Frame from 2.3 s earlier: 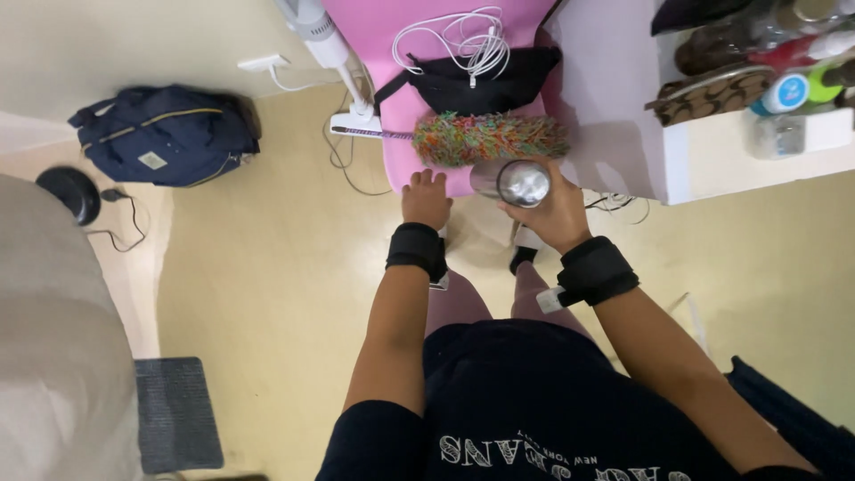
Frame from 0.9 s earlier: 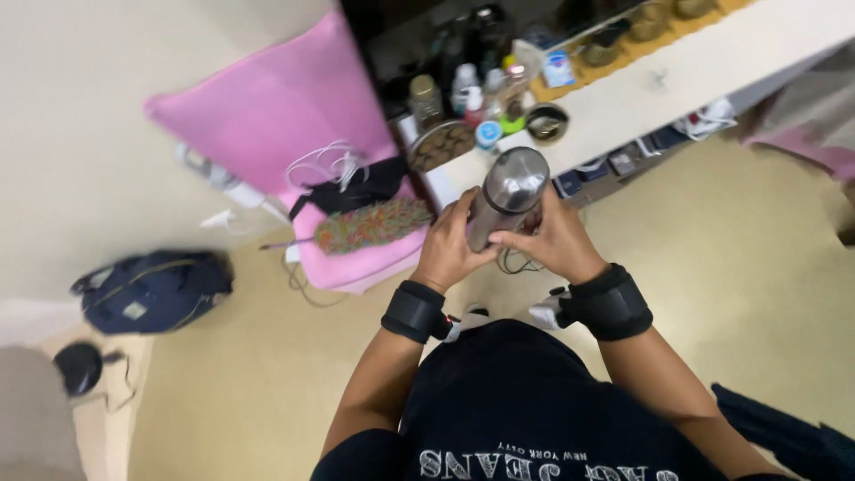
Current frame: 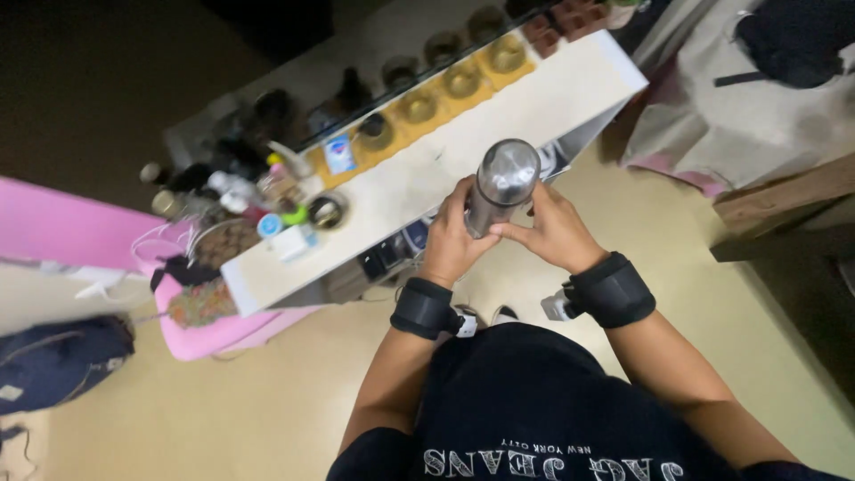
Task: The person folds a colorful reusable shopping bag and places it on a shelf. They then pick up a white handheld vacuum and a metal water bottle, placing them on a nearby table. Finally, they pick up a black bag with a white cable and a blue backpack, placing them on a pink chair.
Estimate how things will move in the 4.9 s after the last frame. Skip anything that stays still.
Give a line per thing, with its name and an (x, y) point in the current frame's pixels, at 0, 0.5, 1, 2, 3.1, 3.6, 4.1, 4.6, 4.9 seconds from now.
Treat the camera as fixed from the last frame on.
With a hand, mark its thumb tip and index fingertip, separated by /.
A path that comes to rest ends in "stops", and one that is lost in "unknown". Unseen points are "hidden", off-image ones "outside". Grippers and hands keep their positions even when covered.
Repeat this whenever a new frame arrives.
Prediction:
stainless steel water bottle: (501, 186) (590, 99) (602, 78) (572, 56) (562, 44) (562, 44) hidden hidden hidden
left hand: (503, 234)/(469, 180) (610, 139)/(586, 69) (641, 98)/(608, 47) (632, 68)/(601, 40) (614, 98)/(592, 62) (546, 229)/(527, 210) (454, 398)/(444, 387) (387, 477)/(377, 472) outside
right hand: (493, 234)/(512, 181) (605, 139)/(633, 85) (640, 96)/(653, 48) (649, 63)/(637, 22) (636, 68)/(644, 16) (621, 104)/(635, 91) (488, 263)/(486, 259) (329, 402)/(347, 387) (235, 449)/(239, 435)

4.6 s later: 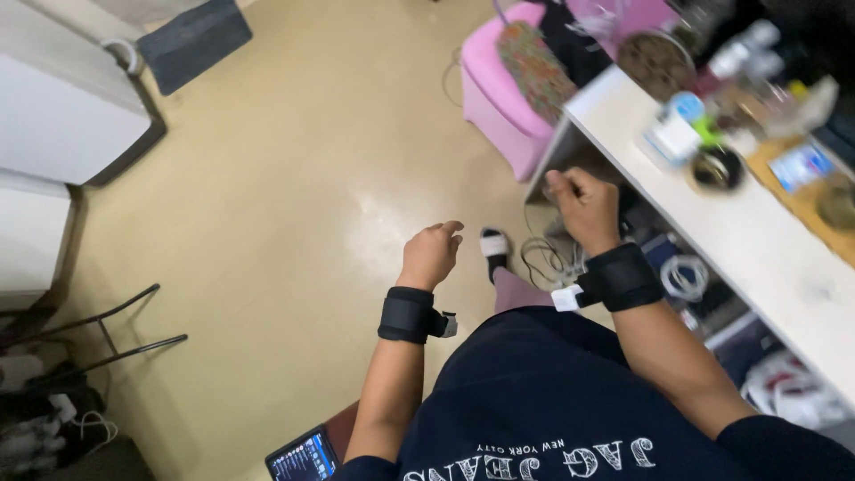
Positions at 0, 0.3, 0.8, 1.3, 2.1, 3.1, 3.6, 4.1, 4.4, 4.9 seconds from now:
multicolored fluffy duster: (532, 64) (532, 64) (532, 64) (520, 18) (502, 61) outside (493, 16) (530, 43) (525, 70) (515, 72)
black pouch with coiled white cable: (583, 37) (583, 37) (583, 37) (583, 37) (583, 37) (583, 37) (583, 37) (583, 37) (583, 37) (564, 45)
left hand: (458, 238)/(460, 227) (422, 147)/(424, 137) outside outside outside outside outside outside (469, 16)/(475, 19) (541, 19)/(566, 16)
right hand: (550, 172)/(558, 188) (485, 90)/(493, 91) (465, 17)/(473, 7) (502, 28)/(525, 15) (484, 65)/(523, 43) (489, 23)/(496, 12) (495, 37)/(511, 24) (558, 53)/(574, 44) (559, 64)/(582, 61) (554, 74)/(600, 50)

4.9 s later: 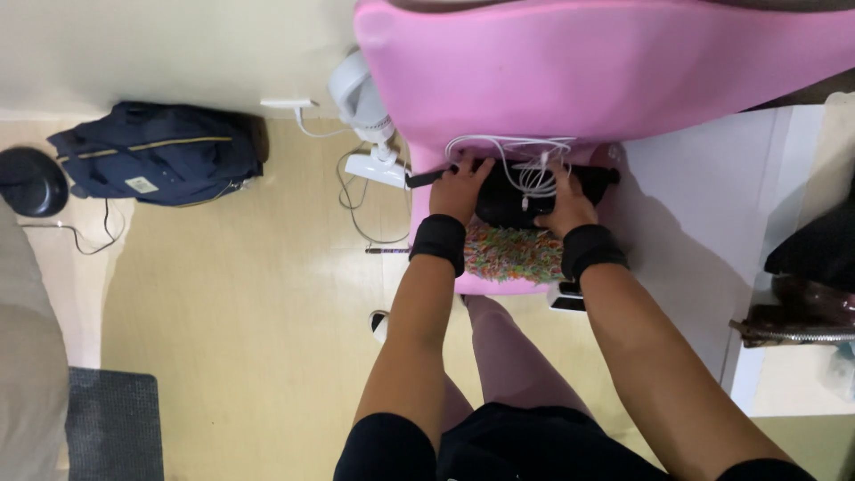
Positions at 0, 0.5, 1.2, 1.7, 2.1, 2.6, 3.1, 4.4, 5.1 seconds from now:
black pouch with coiled white cable: (521, 191) (526, 189) (531, 177) (537, 201) (517, 299) (429, 455) (469, 471) outside (636, 464)
left hand: (469, 185)/(490, 160) (479, 179)/(479, 172) (498, 177)/(502, 160) (497, 200)/(509, 168) (476, 279)/(483, 238) (407, 396)/(382, 365) (436, 403)/(445, 389) outside (584, 450)/(584, 440)
right hand: (538, 220)/(558, 159) (540, 216)/(552, 170) (541, 213)/(544, 176) (557, 201)/(546, 193) (536, 263)/(525, 254) (446, 378)/(431, 373) (484, 405)/(472, 402) (555, 412)/(557, 396) (595, 424)/(603, 398)

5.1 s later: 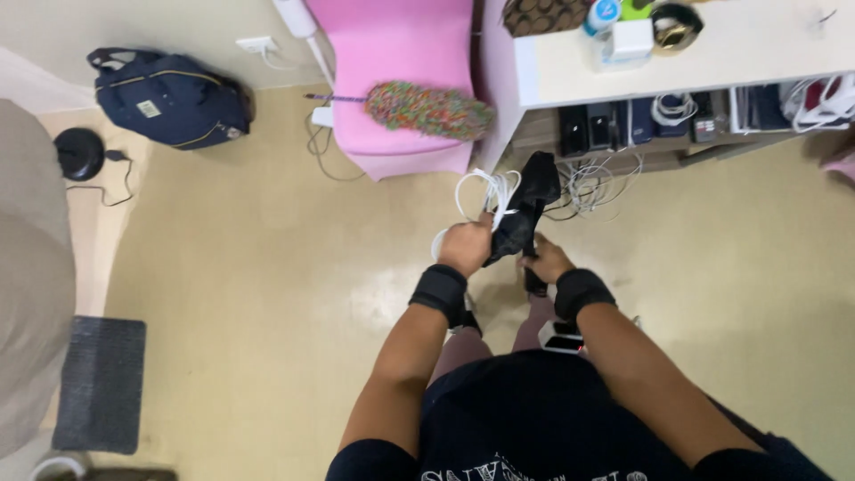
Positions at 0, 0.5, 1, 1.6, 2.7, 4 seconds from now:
black pouch with coiled white cable: (518, 211) (577, 175) (595, 170) (581, 168) (591, 153) hidden
left hand: (485, 233)/(485, 224) (547, 206)/(547, 194) (570, 202)/(559, 197) (556, 201)/(547, 199) (559, 183)/(553, 176) (563, 102)/(549, 88)
right hand: (522, 259)/(529, 237) (543, 249)/(538, 247) (540, 232)/(527, 240) (528, 246)/(522, 249) (537, 256)/(534, 252) (562, 101)/(559, 88)

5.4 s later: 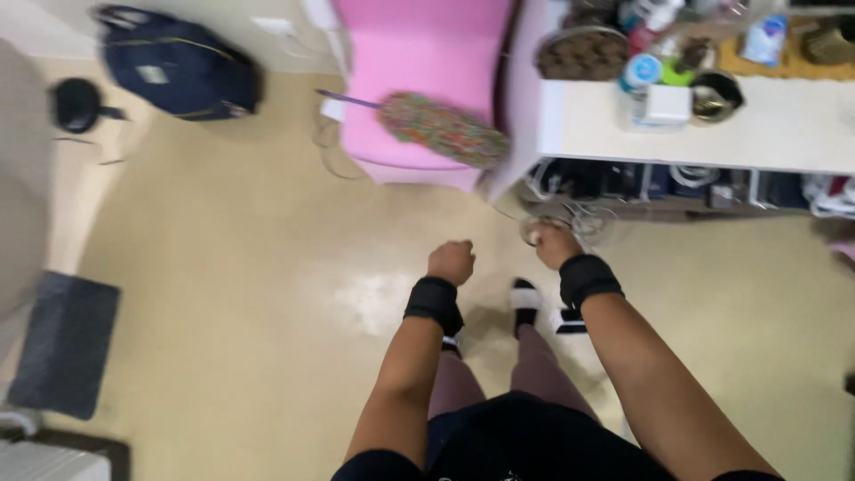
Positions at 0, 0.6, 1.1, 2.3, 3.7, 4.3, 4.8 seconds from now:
multicolored fluffy duster: (430, 126) (430, 126) (430, 126) (430, 126) (405, 113) (428, 91) (453, 119)
left hand: (473, 256)/(468, 252) (311, 292)/(314, 278) (250, 282)/(252, 280) (221, 107)/(228, 105) (323, 110)/(335, 89) (344, 159)/(348, 155) (372, 214)/(385, 212)
right hand: (539, 240)/(526, 229) (427, 230)/(416, 220) (339, 169)/(365, 178) (308, 111)/(316, 100) (382, 161)/(401, 141) (388, 166)/(401, 149) (396, 185)/(407, 169)

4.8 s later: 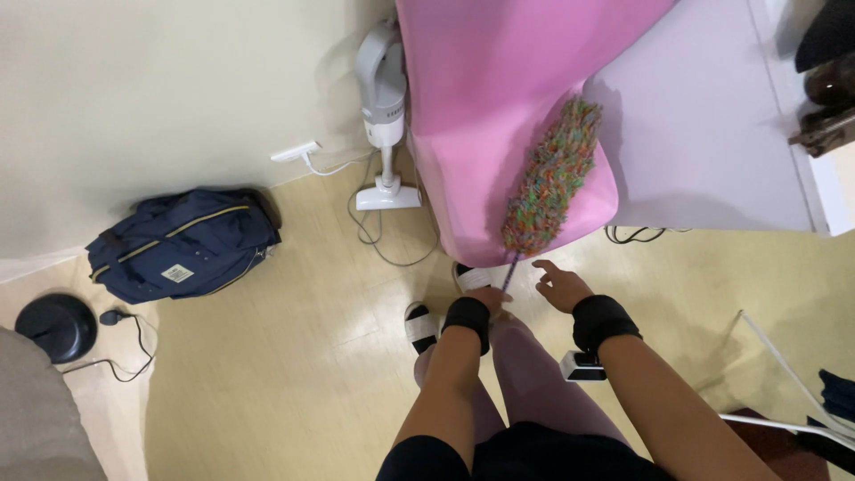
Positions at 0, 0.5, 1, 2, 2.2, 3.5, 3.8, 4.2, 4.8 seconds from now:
multicolored fluffy duster: (548, 187) (464, 199) (480, 89) (520, 217) (539, 209) (504, 230) (504, 291) (475, 271) (515, 269)
left hand: (504, 311)/(510, 301) (381, 287)/(384, 269) (391, 262)/(394, 240) (475, 300)/(474, 293) (483, 288)/(487, 277) (460, 349)/(452, 337) (451, 375)/(442, 367) (432, 376)/(425, 371) (471, 334)/(462, 330)
right hand: (538, 285)/(535, 261) (553, 278)/(548, 264) (607, 286)/(603, 270) (615, 272)/(609, 268) (621, 278)/(614, 272) (612, 268)/(606, 265) (605, 265)/(599, 262) (600, 269)/(597, 263) (595, 268)/(585, 258)

